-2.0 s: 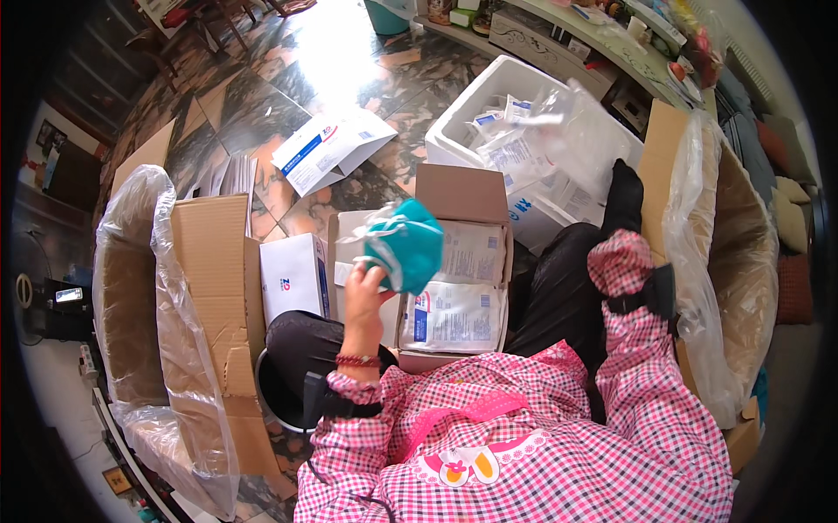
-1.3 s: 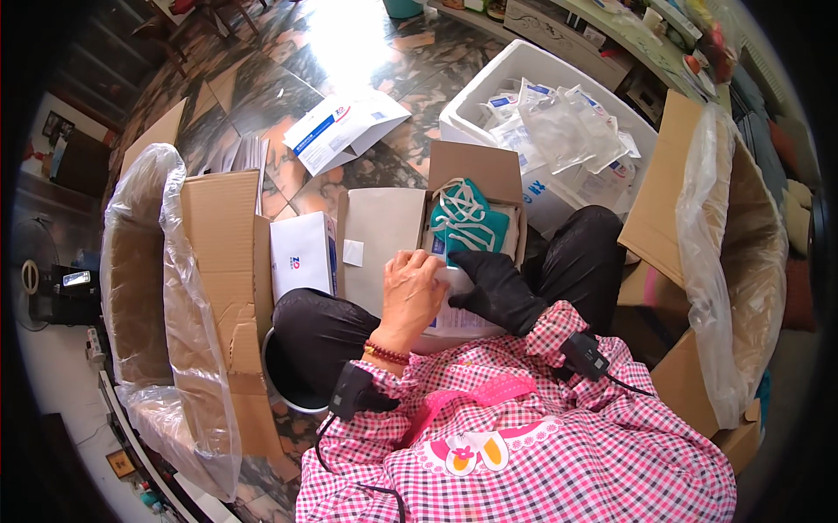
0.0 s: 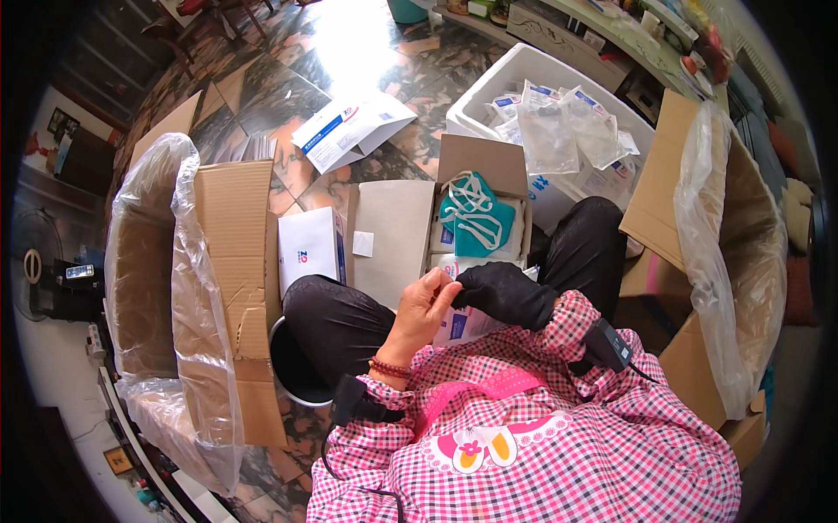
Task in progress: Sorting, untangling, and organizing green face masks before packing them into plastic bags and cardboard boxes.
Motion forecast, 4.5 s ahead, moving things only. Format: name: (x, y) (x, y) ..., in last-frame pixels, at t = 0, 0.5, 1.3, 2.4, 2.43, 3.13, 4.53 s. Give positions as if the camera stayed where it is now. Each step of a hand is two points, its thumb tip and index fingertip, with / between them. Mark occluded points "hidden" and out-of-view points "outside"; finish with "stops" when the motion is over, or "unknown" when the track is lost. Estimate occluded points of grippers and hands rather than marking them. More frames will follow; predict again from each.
single teal face mask: hidden hidden hidden hidden hidden (431, 263) (389, 250)
white and blue mask packet: (471, 311) (477, 287) (501, 306) (470, 271) (470, 271) (568, 144) (610, 144)
left hand: (456, 284)/(448, 294) (446, 273)/(447, 285) (469, 294)/(469, 283) (430, 276)/(442, 256) (430, 276)/(443, 256) (420, 282)/(417, 266) (383, 276)/(384, 265)
right hand: (457, 298)/(460, 292) (458, 312)/(459, 309) (484, 269)/(504, 265) (514, 233)/(513, 229) (517, 235)/(514, 229) (604, 155)/(602, 148) (651, 130)/(652, 125)

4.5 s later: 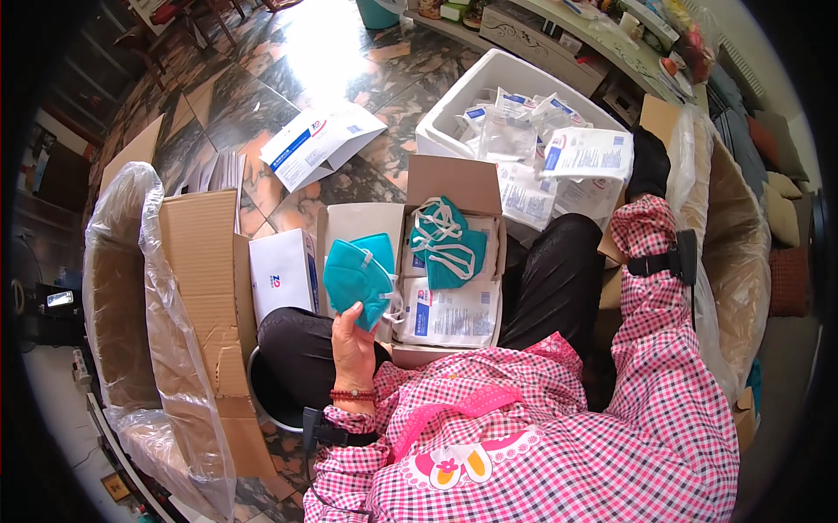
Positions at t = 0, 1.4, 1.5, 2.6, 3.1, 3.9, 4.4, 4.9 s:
stack of teal face masks: (448, 245) (448, 245) (448, 245) (448, 245) (453, 249) (449, 239) (467, 233) (439, 312)
single teal face mask: (360, 277) (392, 291) (392, 291) (417, 316) (451, 340) (460, 362) (453, 354) (445, 334)
left hand: (355, 305)/(356, 292) (381, 312)/(381, 298) (382, 312)/(382, 298) (401, 330)/(390, 322) (437, 346)/(433, 335) (447, 362)/(440, 349) (423, 352)/(424, 327) (418, 321)/(409, 308)
right hand: (632, 140)/(633, 134) (493, 182)/(487, 164) (493, 183)/(489, 169) (477, 253)/(485, 230) (481, 244)/(480, 229) (463, 248)/(470, 215) (489, 230)/(489, 217) (466, 290)/(456, 280)

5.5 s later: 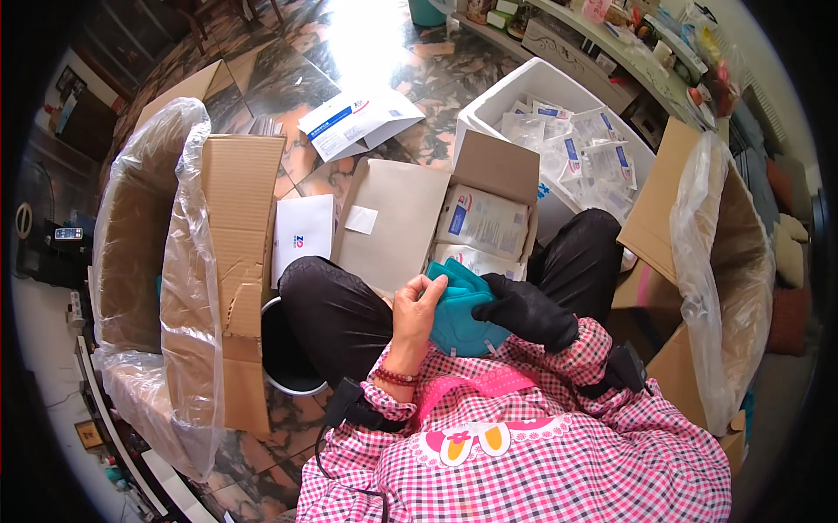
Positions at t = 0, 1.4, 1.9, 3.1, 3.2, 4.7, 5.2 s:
stack of teal face masks: (465, 310) (477, 334) (492, 314) (548, 249) (555, 245) (526, 261) (514, 268)
left hand: (442, 277)/(442, 289) (453, 282)/(465, 290) (485, 326)/(471, 273) (440, 283)/(435, 268) (404, 270)/(399, 265) (478, 265)/(478, 252) (478, 281)/(479, 255)
right hand: (478, 310)/(476, 290) (476, 336)/(479, 311) (491, 312)/(486, 295) (549, 246)/(538, 232) (562, 234)/(543, 220) (530, 235)/(516, 236) (515, 245)/(504, 247)

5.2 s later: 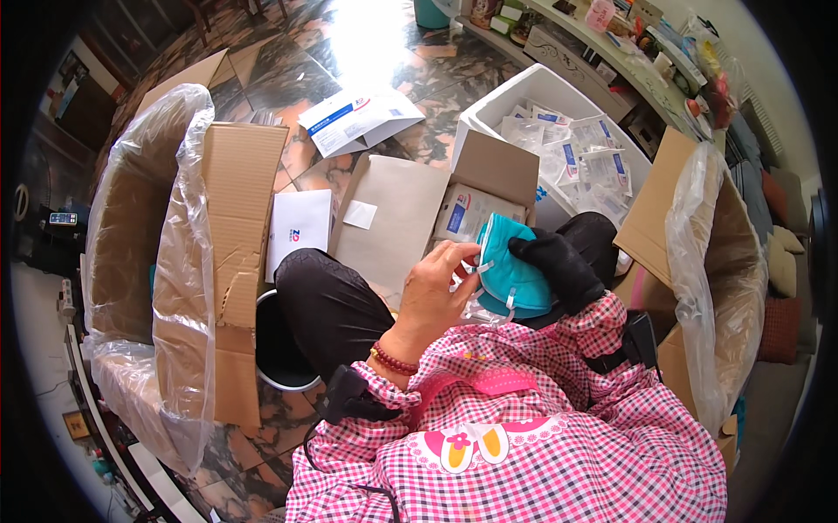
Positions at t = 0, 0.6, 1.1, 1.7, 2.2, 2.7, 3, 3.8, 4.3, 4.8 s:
stack of teal face masks: (512, 267) (506, 268) (540, 239) (521, 248) (529, 251) (548, 223) (534, 222) (519, 242) (516, 257) (516, 239)
left hand: (476, 277)/(478, 251) (462, 257)/(461, 253) (384, 265)/(387, 269) (485, 280)/(487, 231) (469, 269)/(469, 265) (476, 261)/(475, 249) (515, 261)/(509, 283) (511, 254)/(501, 225) (502, 244)/(498, 220) (472, 261)/(477, 237)
right hand: (513, 243)/(502, 246) (513, 237)/(496, 245) (545, 215)/(533, 217) (525, 226)/(521, 211) (530, 251)/(527, 228) (561, 212)/(538, 199) (551, 200)/(526, 195) (534, 218)/(515, 214) (510, 232)/(498, 229) (526, 224)/(519, 226)

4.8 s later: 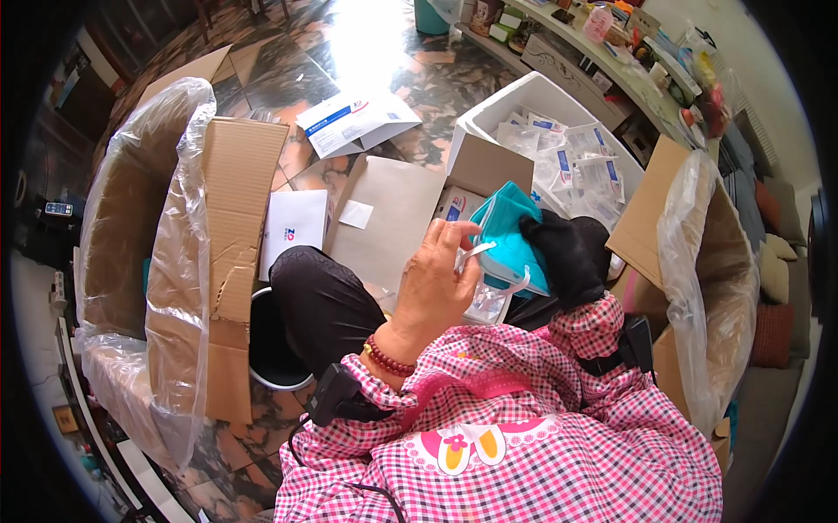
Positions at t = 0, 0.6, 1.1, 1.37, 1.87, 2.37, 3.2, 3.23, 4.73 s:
stack of teal face masks: (511, 239) (498, 262) (504, 274) (530, 246) (491, 346) (476, 275) (545, 235) (555, 227) (553, 231)
left hand: (468, 260)/(473, 236) (464, 282)/(457, 273) (477, 267)/(489, 257) (440, 267)/(441, 269) (443, 293)/(427, 283) (475, 251)/(476, 244) (452, 268)/(449, 273) (444, 268)/(440, 275) (475, 286)/(469, 244)
right hand: (520, 226)/(513, 227) (508, 237)/(507, 240) (515, 232)/(503, 233) (541, 215)/(531, 213) (493, 340)/(490, 311) (493, 282)/(486, 253) (547, 235)/(539, 213) (559, 223)/(549, 205) (558, 216)/(548, 201)

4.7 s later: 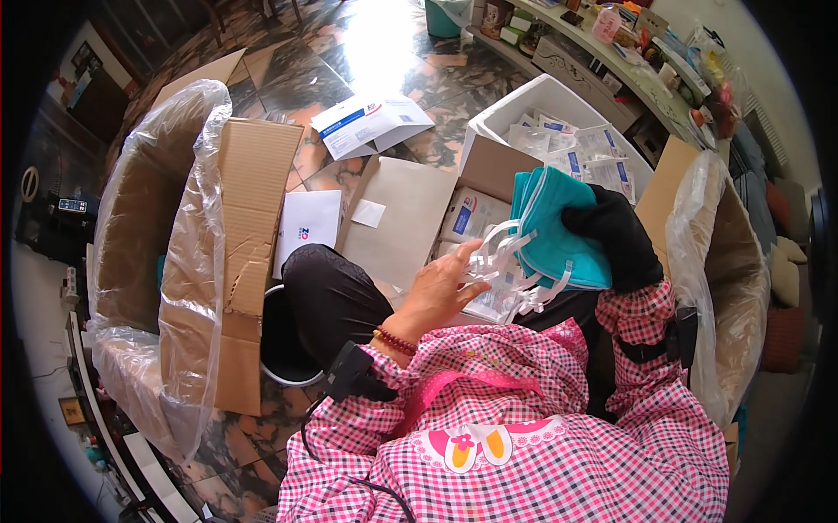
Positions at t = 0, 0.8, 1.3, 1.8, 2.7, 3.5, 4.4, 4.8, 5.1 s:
stack of teal face masks: (560, 230) (602, 218) (577, 224) (613, 223) (481, 346) (485, 382) (527, 224) (502, 230) (503, 211)
left hand: (484, 284)/(478, 243) (469, 283)/(466, 288) (440, 274)/(449, 288) (402, 305)/(403, 319) (451, 296)/(448, 287) (483, 387)/(499, 351) (281, 332)/(286, 321) (288, 339)/(283, 339) (307, 315)/(305, 309)
right hand: (564, 214)/(555, 200) (612, 200)/(601, 183) (588, 209)/(574, 194) (614, 211)/(608, 199) (474, 330)/(464, 320) (496, 368)/(480, 340) (546, 208)/(535, 215) (507, 231)/(518, 218) (521, 224)/(528, 204)

